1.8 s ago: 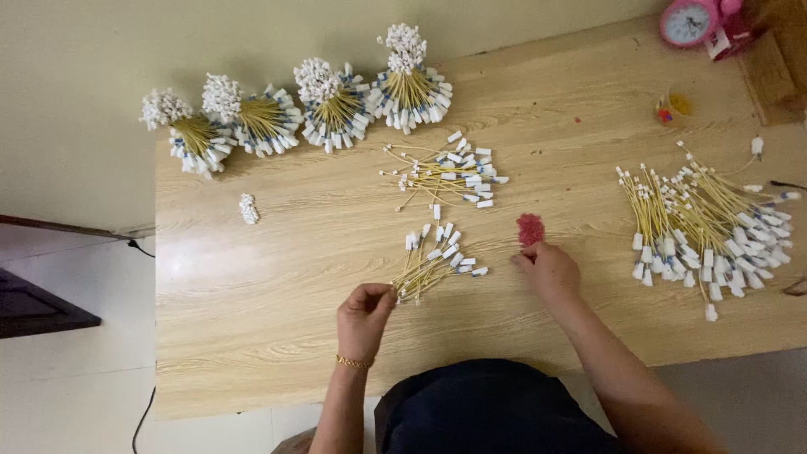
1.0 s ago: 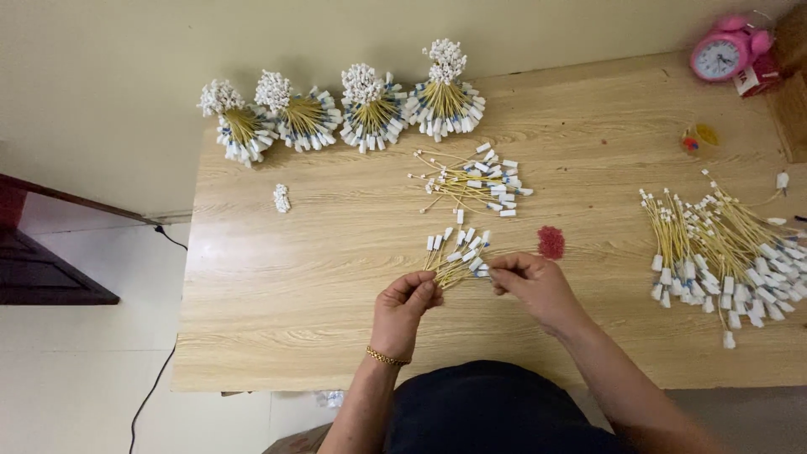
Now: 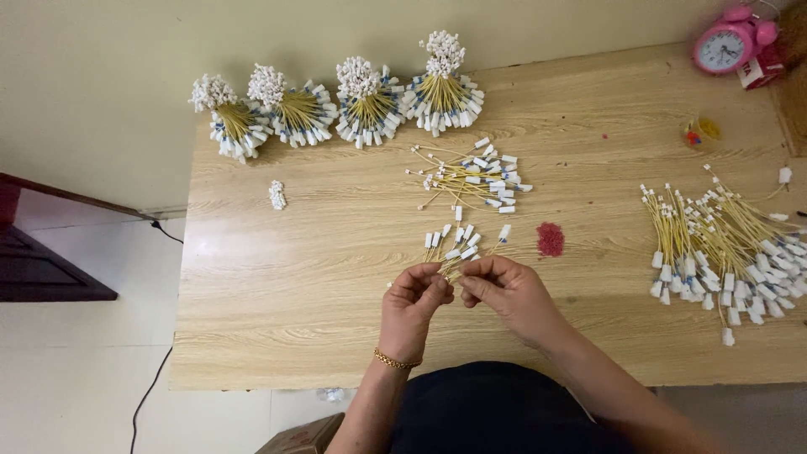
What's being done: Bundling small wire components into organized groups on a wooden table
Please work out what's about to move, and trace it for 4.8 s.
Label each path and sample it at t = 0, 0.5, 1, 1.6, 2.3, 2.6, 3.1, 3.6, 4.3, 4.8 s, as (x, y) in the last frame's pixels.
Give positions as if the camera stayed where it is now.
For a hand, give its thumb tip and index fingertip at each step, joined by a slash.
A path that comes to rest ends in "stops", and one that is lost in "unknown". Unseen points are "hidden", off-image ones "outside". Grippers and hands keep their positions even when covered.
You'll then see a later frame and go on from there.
yellow wire with white connectors: (478, 260) (470, 262) (487, 267) (475, 288) (469, 299) (474, 316) (498, 227) hidden hidden hidden
left hand: (445, 282)/(440, 267) (438, 281)/(439, 272) (449, 290)/(439, 270) (456, 299)/(442, 274) (448, 308)/(437, 273) (454, 326)/(451, 295) (391, 288)/(389, 279) (384, 281)/(382, 276) (402, 286)/(402, 281) (419, 288)/(421, 283)
right hand: (465, 281)/(461, 273) (459, 282)/(455, 278) (464, 296)/(459, 286) (461, 302)/(460, 300) (456, 305)/(448, 296) (465, 327)/(452, 325) (462, 234)/(458, 233) (553, 252)/(547, 242) (540, 267)/(539, 258) (507, 265)/(509, 260)

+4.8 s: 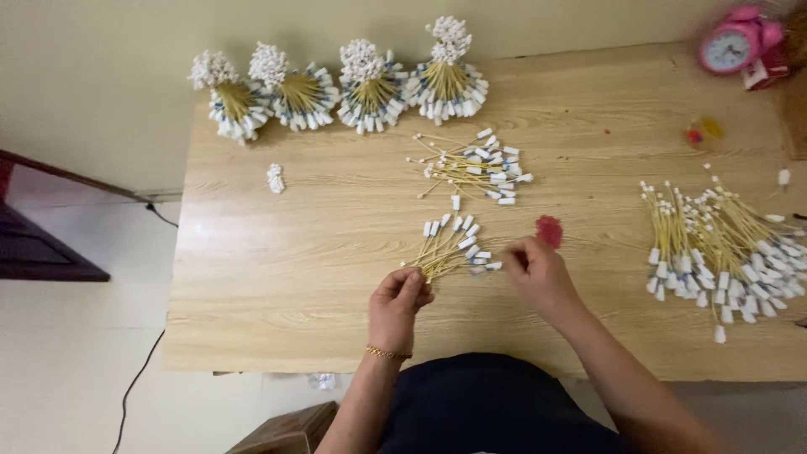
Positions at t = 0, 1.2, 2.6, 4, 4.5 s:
yellow wire with white connectors: (451, 264) (482, 261) (470, 277) (473, 278) (462, 290)
left hand: (417, 276)/(419, 272) (438, 270)/(435, 258) (444, 282)/(440, 265) (445, 280)/(439, 261) (430, 294)/(418, 264)
right hand: (506, 257)/(508, 251) (459, 268)/(451, 265) (455, 282)/(453, 278) (460, 289)/(456, 277) (444, 292)/(439, 289)

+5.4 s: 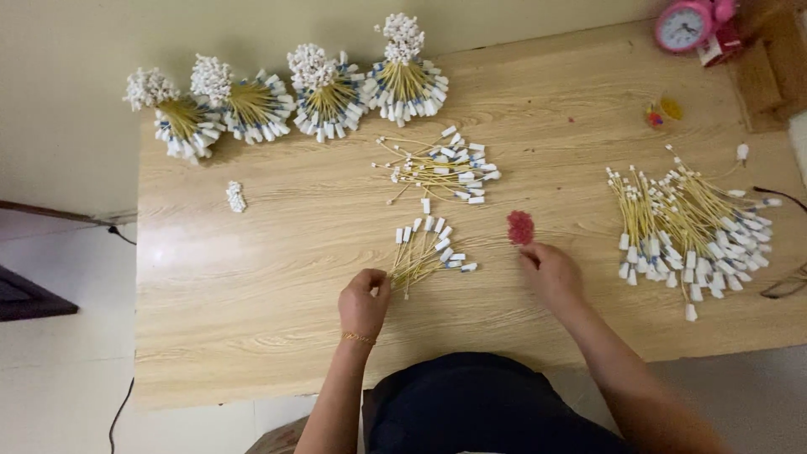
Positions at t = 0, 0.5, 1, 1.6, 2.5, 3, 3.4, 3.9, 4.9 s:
yellow wire with white connectors: (414, 264) (415, 274) (442, 266) (450, 262) (440, 292) (437, 294) (439, 303) (437, 310) (474, 195)
left hand: (386, 281)/(384, 277) (383, 291)/(381, 282) (407, 281)/(408, 270) (417, 285)/(407, 266) (421, 294)/(412, 270) (413, 291)/(402, 264) (415, 298)/(411, 274) (419, 315)/(414, 291) (381, 286)/(378, 281)
right hand: (522, 258)/(522, 251) (512, 251)/(515, 248) (431, 289)/(430, 275) (418, 286)/(415, 282) (422, 297)/(420, 288) (422, 296)/(419, 289) (418, 308)/(416, 304) (426, 313)/(416, 311) (529, 243)/(522, 232)

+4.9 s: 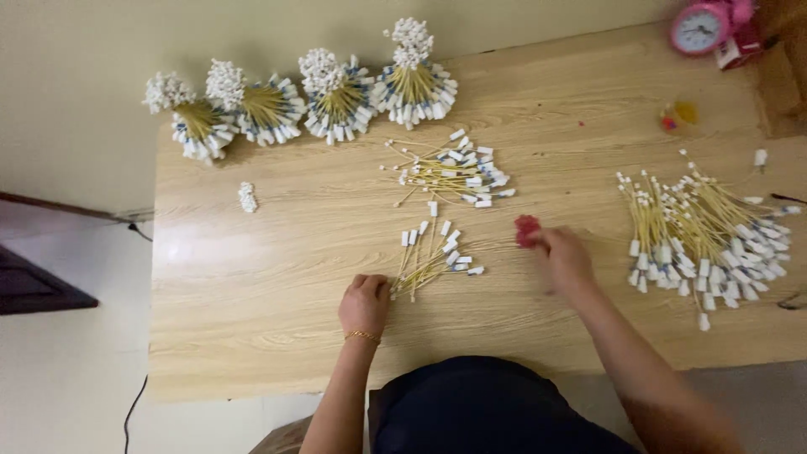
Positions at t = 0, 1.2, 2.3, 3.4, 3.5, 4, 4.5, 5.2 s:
yellow wire with white connectors: hidden (432, 267) (454, 275) (457, 304) (459, 309) (478, 190) (482, 192) hidden
left hand: (388, 286)/(385, 281) (397, 290)/(400, 280) (428, 295)/(418, 276) (431, 319)/(424, 288) (436, 320)/(433, 293) (401, 285)/(399, 276) (405, 288)/(404, 287) (403, 301)/(403, 295)
right hand: (537, 246)/(531, 234) (498, 267)/(505, 266) (427, 298)/(430, 293) (439, 316)/(436, 316) (444, 320)/(437, 321) (442, 205)/(446, 207) (512, 256)/(518, 247) (487, 264)/(488, 258)

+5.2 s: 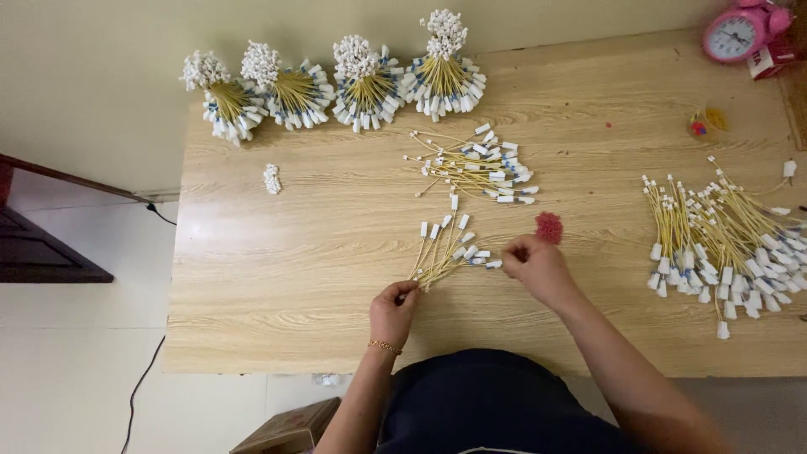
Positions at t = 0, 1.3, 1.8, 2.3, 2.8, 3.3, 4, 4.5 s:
yellow wire with white connectors: (441, 270) (441, 265) (462, 265) (467, 273) (471, 272) (489, 294) hidden hidden
left hand: (417, 293)/(416, 286) (414, 263)/(420, 260) (433, 269)/(439, 275) (436, 272)/(441, 279) (441, 275)/(443, 280) (443, 300)/(441, 295) (388, 273)/(388, 268) (401, 279)/(402, 273)
right hand: (503, 260)/(505, 254) (457, 275)/(458, 265) (445, 273)/(443, 269) (446, 278)/(445, 274) (455, 284)/(448, 276) (457, 304)/(457, 301) (546, 251)/(540, 237) (540, 265)/(541, 254)

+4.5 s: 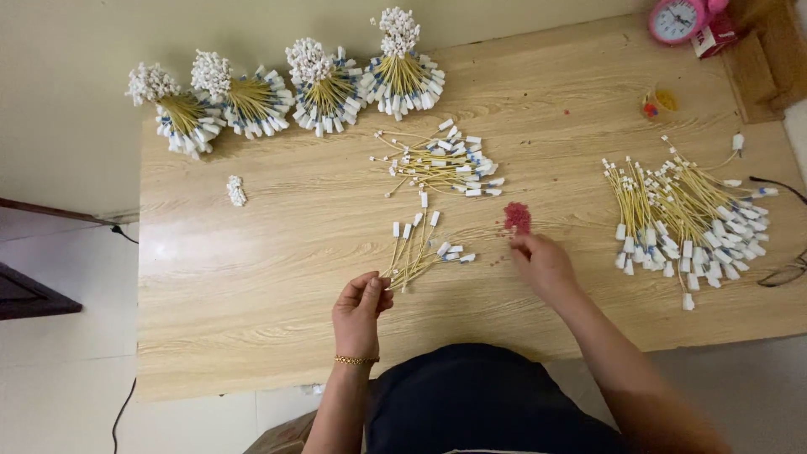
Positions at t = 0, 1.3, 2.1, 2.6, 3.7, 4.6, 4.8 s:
yellow wire with white connectors: (419, 266) (432, 264) (443, 261) (447, 256) (446, 272) (450, 288) (450, 280)
left hand: (376, 283)/(377, 276) (396, 271)/(401, 267) (411, 273)/(412, 265) (410, 270)/(407, 262) (418, 280)/(409, 259) (427, 293)/(417, 260) (426, 290)/(414, 253)
right hand: (512, 256)/(512, 244) (457, 255)/(456, 248) (430, 279)/(428, 270) (431, 279)/(428, 270) (426, 279)/(420, 272) (434, 295)/(426, 284) (430, 296)/(425, 289)

